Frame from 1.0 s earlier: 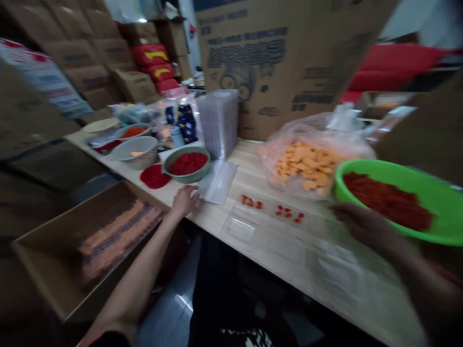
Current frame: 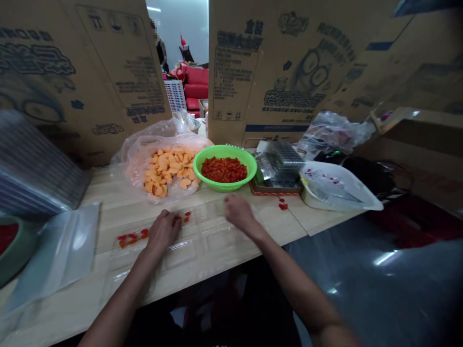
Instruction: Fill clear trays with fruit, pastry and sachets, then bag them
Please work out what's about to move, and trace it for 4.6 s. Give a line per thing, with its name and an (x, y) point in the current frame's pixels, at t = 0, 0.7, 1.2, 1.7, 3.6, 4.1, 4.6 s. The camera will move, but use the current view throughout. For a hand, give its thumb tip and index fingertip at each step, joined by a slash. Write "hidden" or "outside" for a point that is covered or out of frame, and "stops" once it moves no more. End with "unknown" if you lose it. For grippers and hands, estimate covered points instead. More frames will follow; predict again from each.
handful of red fruit pieces: hidden (203, 227) (189, 219) hidden hidden hidden hidden
left hand: (178, 219)/(179, 220) (203, 215)/(207, 217) (185, 212)/(190, 206) unknown
right hand: (231, 206)/(229, 204) (269, 205)/(266, 202) (221, 182)/(218, 177) (235, 200)/(229, 195) unknown

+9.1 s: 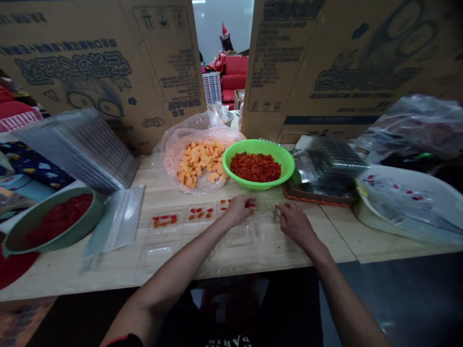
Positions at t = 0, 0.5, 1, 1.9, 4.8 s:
handful of red fruit pieces: (250, 203) hidden hidden hidden (190, 210)
left hand: (251, 207)/(254, 202) (255, 209)/(261, 211) (248, 196)/(253, 196) (252, 202)/(257, 201) (189, 204)/(197, 199)
right hand: (285, 215)/(276, 207) (263, 176)/(258, 173) unknown

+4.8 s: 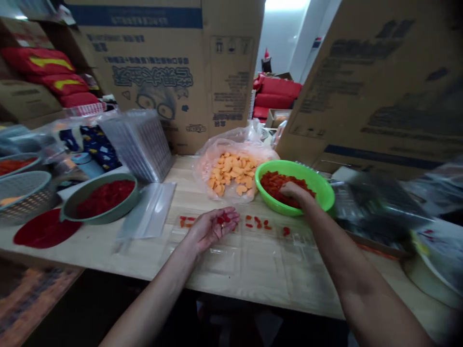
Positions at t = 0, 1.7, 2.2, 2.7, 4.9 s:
left hand: (223, 213)/(231, 210) (293, 230)/(298, 229) (295, 238)/(300, 241) (296, 230)/(295, 232) unknown
right hand: (273, 187)/(280, 193) (296, 190)/(292, 189) (286, 205)/(286, 202) (290, 204)/(291, 198) (328, 249)/(321, 242)

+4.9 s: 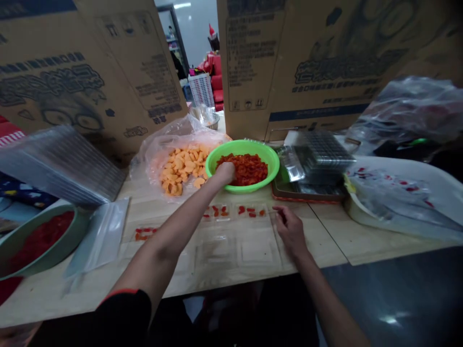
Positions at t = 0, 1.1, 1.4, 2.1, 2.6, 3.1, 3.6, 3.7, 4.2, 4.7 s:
handful of red fruit pieces: hidden hidden hidden (163, 261) (125, 252) hidden hidden hidden hidden hidden
right hand: (278, 216)/(273, 210) (281, 215)/(275, 212) (209, 262)/(199, 257) (171, 267)/(157, 258) (144, 278)/(135, 279) (181, 255)/(165, 245) (250, 213)/(245, 209) (247, 213)/(244, 210) (255, 208)/(252, 209) (270, 222)/(258, 216)

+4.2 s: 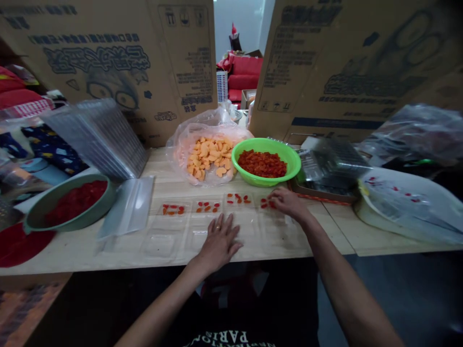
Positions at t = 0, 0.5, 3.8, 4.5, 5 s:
small white and red sachet: hidden hidden (219, 212) (185, 214) (128, 226)
bunch of white and red sachets: hidden hidden (228, 199) (191, 206) hidden
left hand: (242, 246)/(241, 231) (267, 207)/(268, 212) (215, 202)/(220, 201) (184, 213)/(184, 205) (128, 224)/(128, 217)
right hand: (276, 197)/(272, 199) (289, 211)/(277, 206) (217, 200)/(216, 201) (185, 207)/(193, 209) unknown

